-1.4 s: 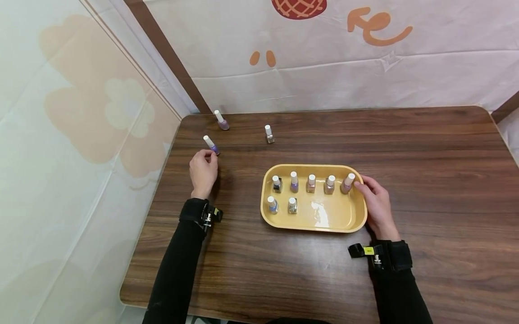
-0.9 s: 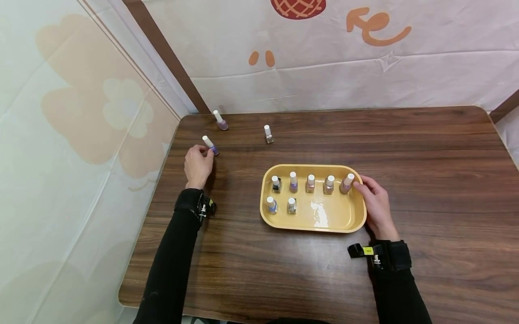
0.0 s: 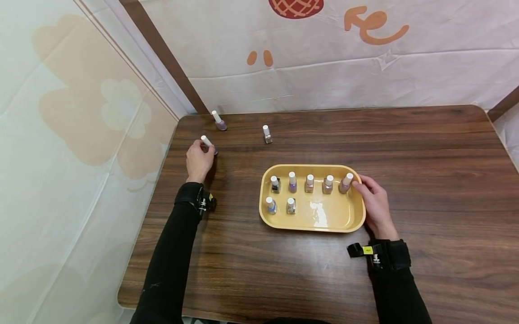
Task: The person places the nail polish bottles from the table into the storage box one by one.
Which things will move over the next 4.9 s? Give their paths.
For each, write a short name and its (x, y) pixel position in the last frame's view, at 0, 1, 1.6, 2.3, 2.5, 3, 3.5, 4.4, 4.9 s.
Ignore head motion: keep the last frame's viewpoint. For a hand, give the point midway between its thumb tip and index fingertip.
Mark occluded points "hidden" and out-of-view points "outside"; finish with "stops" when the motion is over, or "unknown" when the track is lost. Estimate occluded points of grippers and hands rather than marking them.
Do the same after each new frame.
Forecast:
purple nail polish bottle with white cap: (209, 145) (210, 145) (210, 146) (210, 146) (211, 146) (213, 146) (218, 145) (226, 144) (233, 146)
left hand: (199, 145) (200, 145) (201, 146) (201, 147) (201, 147) (205, 146) (209, 145) (218, 146) (223, 146)

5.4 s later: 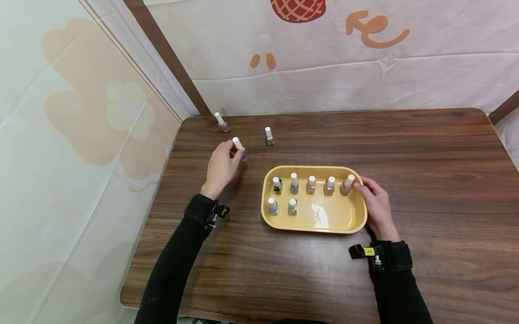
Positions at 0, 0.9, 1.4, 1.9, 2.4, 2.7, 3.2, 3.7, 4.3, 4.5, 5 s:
purple nail polish bottle with white cap: (240, 148) (249, 152) (252, 155) (256, 156) (261, 159) (264, 162) (269, 167) (275, 174) (283, 178) (285, 181) (293, 186)
left hand: (232, 150) (239, 155) (242, 157) (246, 159) (251, 161) (253, 165) (259, 170) (265, 176) (272, 182) (274, 184) (284, 189)

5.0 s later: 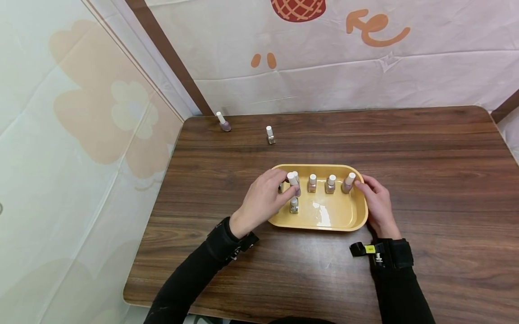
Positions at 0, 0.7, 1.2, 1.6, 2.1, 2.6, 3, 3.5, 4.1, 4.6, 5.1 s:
purple nail polish bottle with white cap: (294, 184) (302, 189) (306, 192) (310, 196) (312, 200) stops
left hand: (285, 187) (290, 191) (294, 194) (297, 198) (301, 200) (303, 198) (302, 201) stops

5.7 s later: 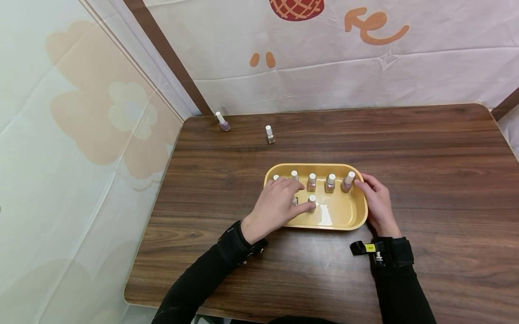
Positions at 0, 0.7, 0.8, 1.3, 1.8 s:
left hand: (297, 198) (270, 164) (265, 159) (254, 146) (251, 140)

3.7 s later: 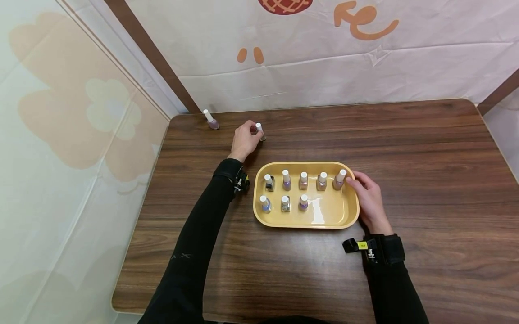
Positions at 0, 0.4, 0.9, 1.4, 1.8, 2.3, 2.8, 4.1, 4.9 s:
glitter nail polish bottle with white cap: (260, 131) (260, 133) (259, 133) (260, 133) (263, 134) (266, 135) (274, 138) (302, 155) (314, 172)
left hand: (249, 130) (249, 131) (248, 132) (249, 132) (252, 132) (255, 134) (263, 137) (290, 153) (303, 170)

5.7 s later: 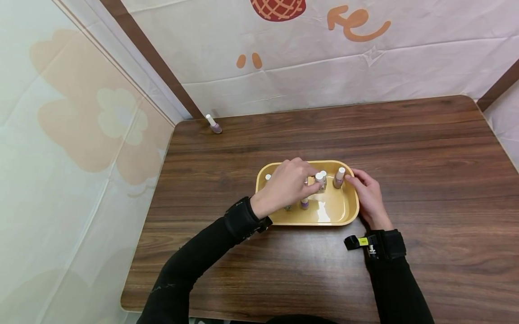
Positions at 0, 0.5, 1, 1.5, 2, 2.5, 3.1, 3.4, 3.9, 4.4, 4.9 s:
glitter nail polish bottle with white cap: (319, 183) (323, 190) (325, 195) (324, 198) stops
left hand: (305, 184) (312, 188) (311, 194) (311, 197) (310, 200) (310, 201) (310, 201) (310, 200) (310, 200) (280, 183) (238, 151)

